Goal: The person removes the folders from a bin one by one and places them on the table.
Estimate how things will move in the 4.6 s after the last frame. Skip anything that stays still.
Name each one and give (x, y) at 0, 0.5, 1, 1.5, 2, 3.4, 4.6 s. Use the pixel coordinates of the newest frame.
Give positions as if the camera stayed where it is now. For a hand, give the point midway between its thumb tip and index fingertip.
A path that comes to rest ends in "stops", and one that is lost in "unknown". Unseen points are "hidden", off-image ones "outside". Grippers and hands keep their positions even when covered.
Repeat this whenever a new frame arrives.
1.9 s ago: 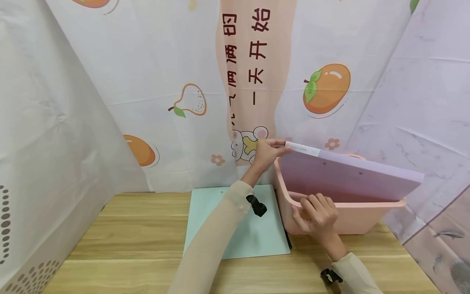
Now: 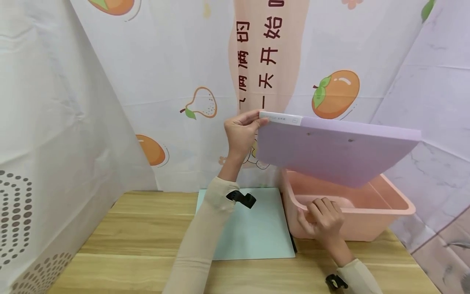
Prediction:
purple folder: (330, 149) (300, 145) (268, 144) (236, 148) (210, 164) (211, 186) (210, 194)
left hand: (264, 114) (230, 117) (197, 121) (161, 129) (139, 144) (151, 164) (153, 166)

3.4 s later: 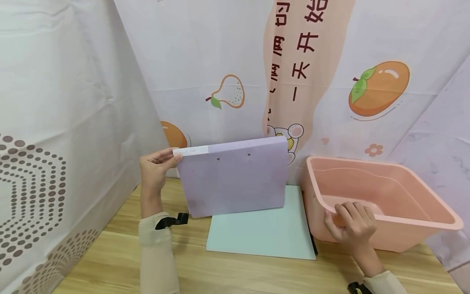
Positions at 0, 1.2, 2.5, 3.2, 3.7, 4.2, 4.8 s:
purple folder: (234, 179) (233, 188) (242, 195) (231, 200) (232, 201) (243, 203) (253, 205)
left hand: (176, 153) (177, 155) (191, 158) (179, 161) (183, 161) (195, 160) (207, 163)

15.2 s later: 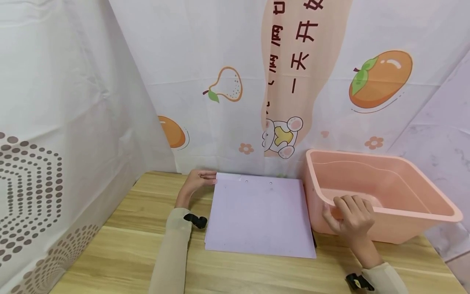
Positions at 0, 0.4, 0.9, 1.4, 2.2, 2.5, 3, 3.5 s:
left hand: (214, 178) (214, 179) (214, 179) (212, 177) (211, 172) (211, 170) (213, 167) (216, 164)

